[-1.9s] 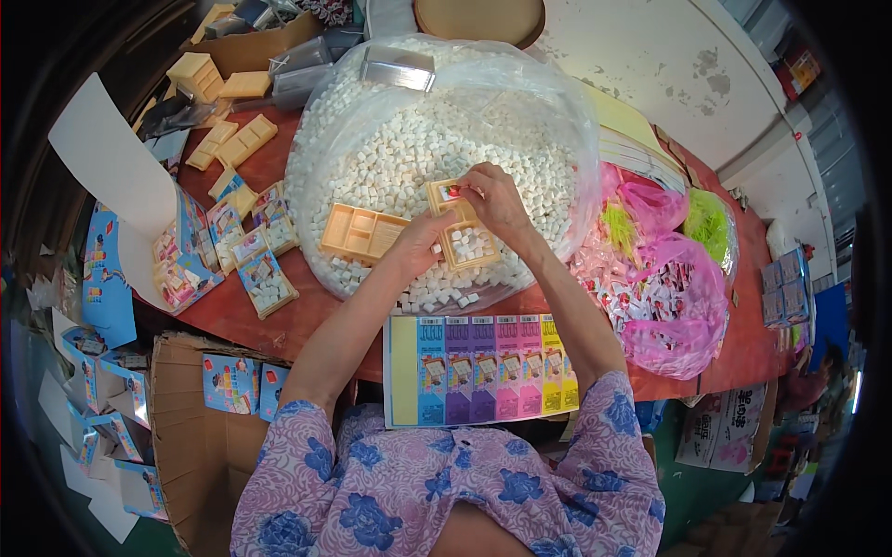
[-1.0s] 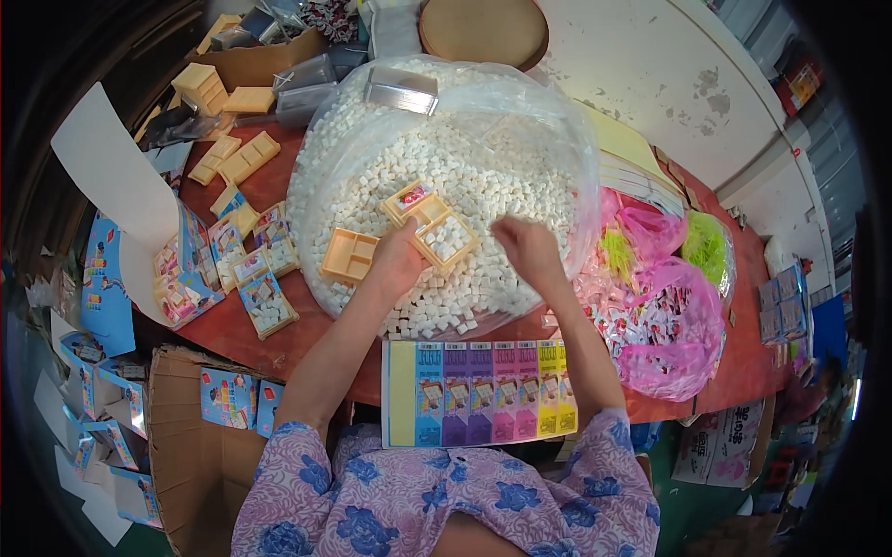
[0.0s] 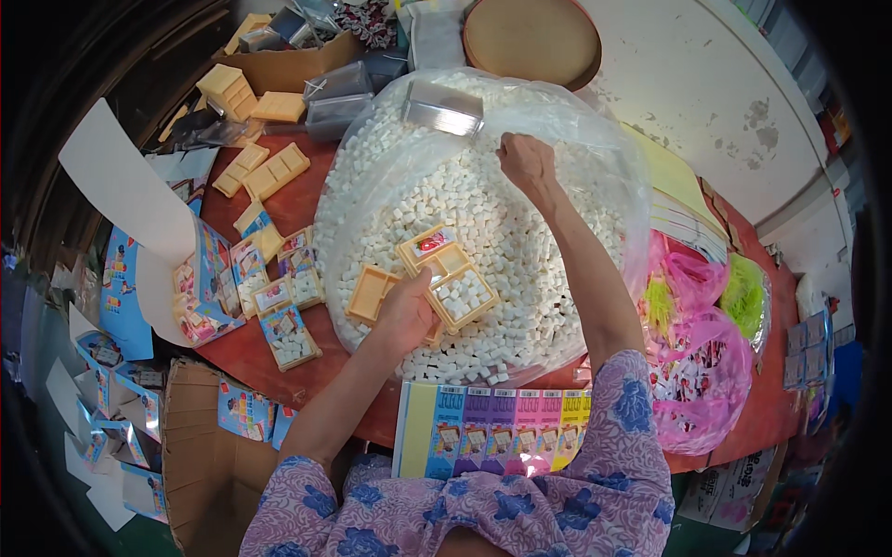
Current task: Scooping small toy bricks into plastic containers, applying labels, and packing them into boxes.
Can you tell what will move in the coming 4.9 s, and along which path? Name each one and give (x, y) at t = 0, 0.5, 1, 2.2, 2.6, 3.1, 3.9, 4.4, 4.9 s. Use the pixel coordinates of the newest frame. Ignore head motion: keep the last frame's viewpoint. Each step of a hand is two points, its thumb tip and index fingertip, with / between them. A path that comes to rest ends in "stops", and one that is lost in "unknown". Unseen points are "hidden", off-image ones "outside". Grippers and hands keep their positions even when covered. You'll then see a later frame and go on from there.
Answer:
beige tray filled with white pieces: (447, 276) (451, 270) (450, 273) (490, 327) (411, 377) (397, 404) (406, 398) (443, 371) (445, 364)
blue label strip: (446, 432) (446, 432) (446, 432) (446, 432) (446, 432) (450, 442) (459, 439) (460, 468) (493, 438)
sheet of colourful labels: (493, 432) (493, 432) (493, 432) (493, 432) (493, 432) (497, 444) (503, 442) (498, 455) (496, 463)
left hand: (429, 269)/(445, 261) (433, 264)/(449, 256) (433, 264)/(447, 254) (490, 323)/(495, 302) (409, 379)/(414, 356) (393, 406)/(399, 386) (406, 398)/(411, 376) (444, 375)/(441, 353) (449, 372)/(457, 350)
right hand: (503, 154)/(513, 152) (516, 195)/(525, 174) (534, 220)/(535, 215) (531, 335)/(530, 345) (501, 403)/(504, 390) (465, 403)/(463, 387) (475, 402)/(473, 389) (502, 469)/(497, 468) (575, 422)/(581, 415)

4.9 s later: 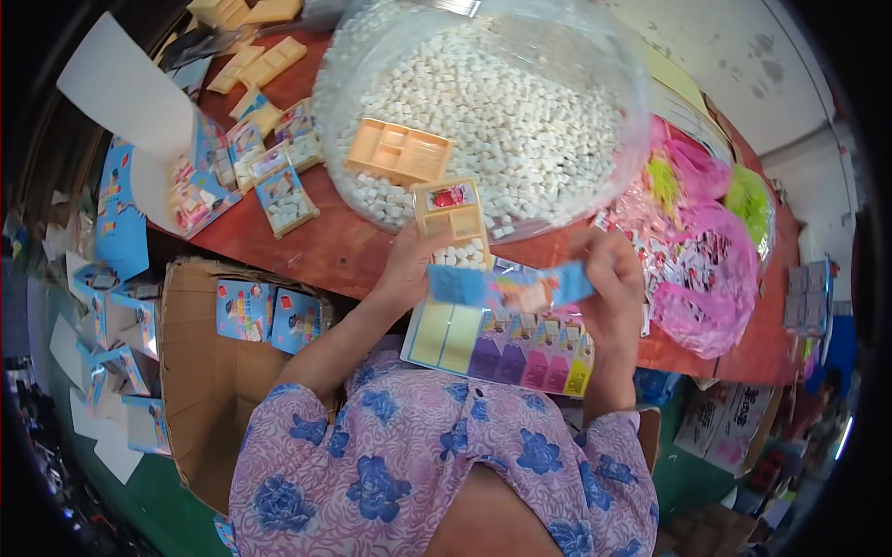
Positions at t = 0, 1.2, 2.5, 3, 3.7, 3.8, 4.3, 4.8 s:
beige tray filled with white pieces: (453, 227) (479, 240) (484, 224) (497, 213) stops
blue label strip: (509, 287) (481, 240) (474, 234) (488, 209) (507, 214) stops
left hand: (457, 234)/(465, 214) (470, 237)/(478, 217) (474, 228)/(480, 212) (447, 205)/(483, 199) (467, 217)/(480, 212) (469, 218)/(484, 214) (466, 213)/(471, 209) (480, 221)/(491, 215)
right hand: (597, 266)/(602, 262) (523, 227)/(536, 209) (522, 234)/(504, 235) (531, 226)/(514, 230) (537, 236)/(524, 225) (535, 236)/(522, 226) stops

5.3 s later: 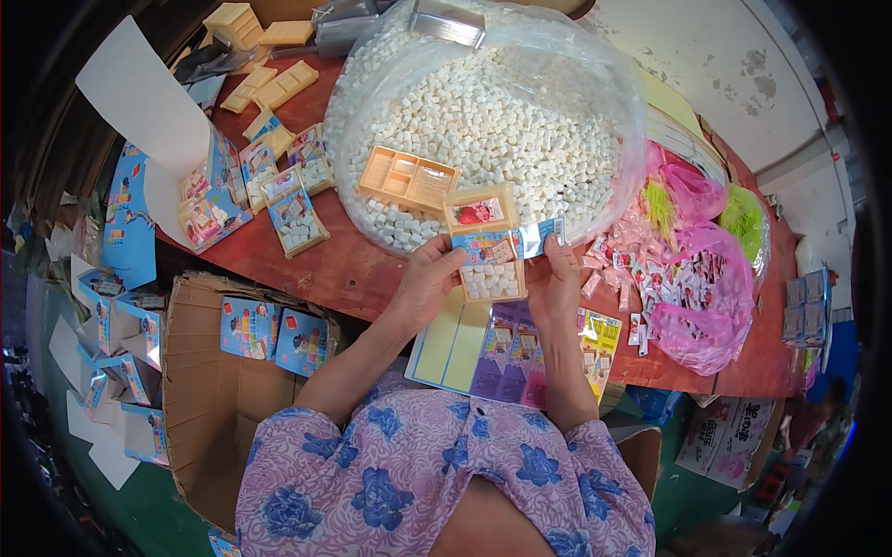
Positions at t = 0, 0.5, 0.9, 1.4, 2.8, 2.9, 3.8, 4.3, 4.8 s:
beige tray filled with white pieces: (486, 245) (469, 242) (459, 243) (387, 254) (306, 228) (306, 225) (290, 242) (277, 226) (288, 222)
blue label strip: (495, 245) (470, 242) (459, 250) (389, 262) (306, 227) (305, 223) (289, 240) (277, 228) (286, 219)
labelled beige tray pack: (297, 221) (297, 221) (297, 221) (297, 221) hidden hidden (275, 209) (264, 204) (268, 191)
left hand: (469, 251)/(478, 240) (456, 251)/(464, 244) (440, 252)/(446, 235) (375, 275)/(380, 241) (293, 224)/(296, 217) (296, 220)/(299, 212) (285, 240)/(275, 222) (273, 234)/(264, 213) (282, 224)/(272, 202)
right hand: (554, 236)/(540, 233) (534, 250)/(547, 234) (481, 267)/(470, 249) (410, 268)/(399, 258) (337, 211)/(338, 201) (334, 213)/(333, 204) (288, 168)/(301, 153) (322, 194)/(317, 175) (317, 160)/(311, 129)

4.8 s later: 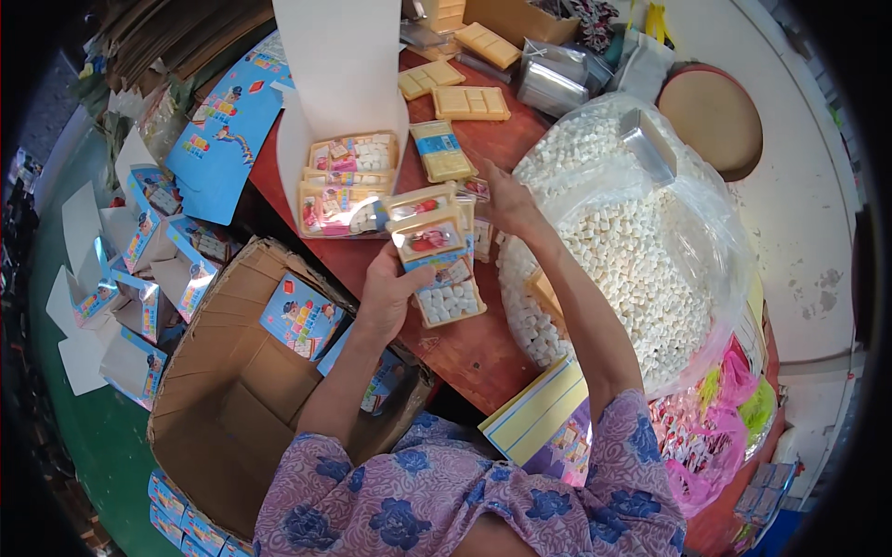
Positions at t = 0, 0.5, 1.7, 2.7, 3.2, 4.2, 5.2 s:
beige tray filled with white pieces: (438, 270) (423, 289) (409, 310) (438, 277) (433, 288) (440, 292) (503, 181)
blue label strip: (436, 266) (423, 287) (409, 307) (441, 283) (434, 309) hidden (503, 181)
labelled beige tray pack: (428, 223) (410, 245) (398, 268) hidden hidden hidden hidden
labelled beige tray pack: (478, 209) (456, 262) hidden hidden hidden hidden hidden
beige tray pack with blue band: (442, 150) (442, 150) (429, 142) (432, 225) hidden hidden hidden
left hand: (434, 273)/(423, 235) (422, 288)/(414, 264) (405, 310)/(403, 278) (432, 290)/(412, 238) (443, 316)/(385, 245) (464, 322)/(420, 252) (373, 212)/(353, 174)
right hand: (474, 206)/(480, 169) (452, 243)/(449, 204) (416, 161)/(444, 131) (473, 250)/(459, 232) (427, 329)/(443, 255) (445, 340)/(446, 262) (499, 233)/(485, 187)

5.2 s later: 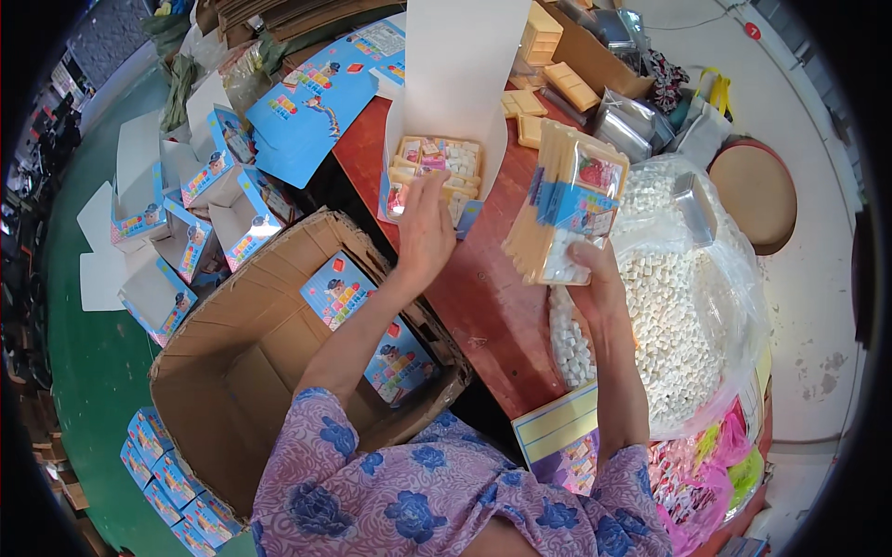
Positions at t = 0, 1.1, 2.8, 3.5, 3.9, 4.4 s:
beige tray filled with white pieces: (583, 212) (599, 297) (498, 163) (498, 165) (504, 161) (515, 200)
blue label strip: (583, 212) (598, 300) (498, 165) (498, 166) (502, 161) (509, 201)
blue display box with white lid: (436, 181) (430, 177) (431, 172) (431, 174) (435, 172) (453, 202)
left hand: (455, 212)/(446, 173) (439, 175)/(449, 156) (444, 163)/(447, 143) (447, 166)/(445, 152) (467, 239)/(462, 229) (503, 265)/(503, 246)
right hand: (572, 255)/(563, 214) (590, 334)/(580, 291) (529, 193)/(525, 137) (531, 193)/(530, 137) (535, 186)/(533, 137) (546, 209)/(539, 173)

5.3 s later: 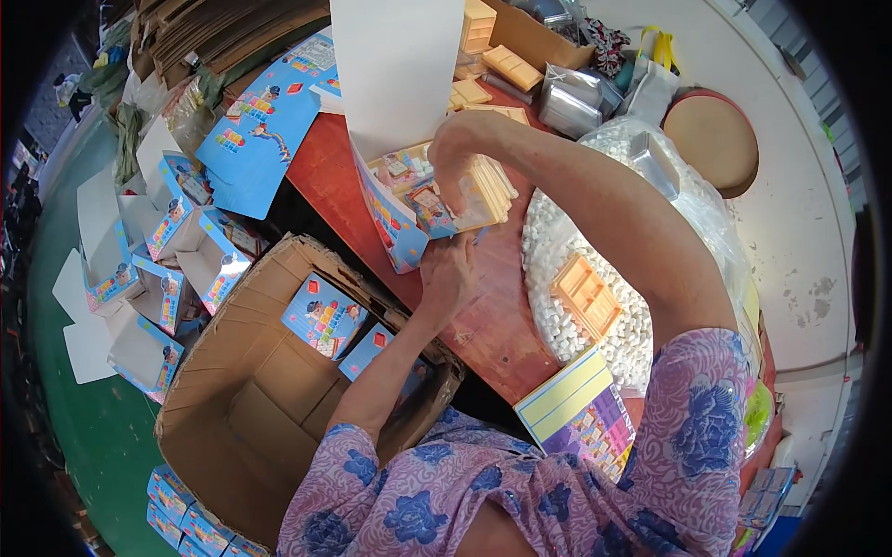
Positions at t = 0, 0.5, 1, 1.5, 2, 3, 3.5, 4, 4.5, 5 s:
left hand: (476, 250)/(471, 238) (477, 265)/(471, 241) (459, 247)/(448, 223) (469, 246)/(456, 227) (474, 268)/(469, 248) (467, 256)/(464, 230) (472, 267)/(474, 255) (473, 256)/(470, 244) (472, 256)/(468, 244) (463, 256)/(467, 245)
right hand: (469, 218)/(467, 194) (474, 219)/(466, 196) (476, 202)/(462, 181) (487, 203)/(476, 184) (472, 218)/(457, 195) (475, 210)/(460, 194) (452, 220)/(432, 205) (441, 219)/(430, 185) (429, 200)/(441, 123) (432, 196)/(454, 150)

